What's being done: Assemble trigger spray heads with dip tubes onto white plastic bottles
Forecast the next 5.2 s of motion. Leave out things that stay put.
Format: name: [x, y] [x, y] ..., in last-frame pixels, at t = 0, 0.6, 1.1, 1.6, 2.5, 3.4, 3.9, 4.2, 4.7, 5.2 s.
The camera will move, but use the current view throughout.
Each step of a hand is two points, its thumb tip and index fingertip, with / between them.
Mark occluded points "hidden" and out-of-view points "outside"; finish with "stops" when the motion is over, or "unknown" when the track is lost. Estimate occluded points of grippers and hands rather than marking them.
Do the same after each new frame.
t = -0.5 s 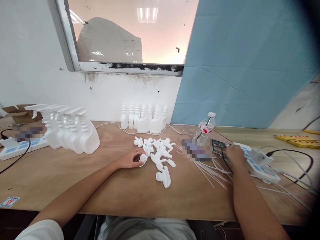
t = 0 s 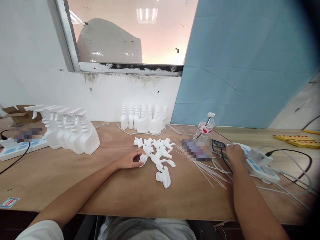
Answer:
thin translucent dip tube: hidden hidden hidden hidden hidden hidden [182, 149] [177, 141] [168, 156] [166, 155]
right hand: [231, 145]/[230, 147] [231, 142]/[229, 143] [157, 149]/[152, 150] [149, 161]/[144, 159] [146, 160]/[143, 160] [186, 146]/[184, 147] [182, 136]/[181, 130] [165, 140]/[163, 142] [150, 154]/[145, 156] [150, 155]/[146, 159]

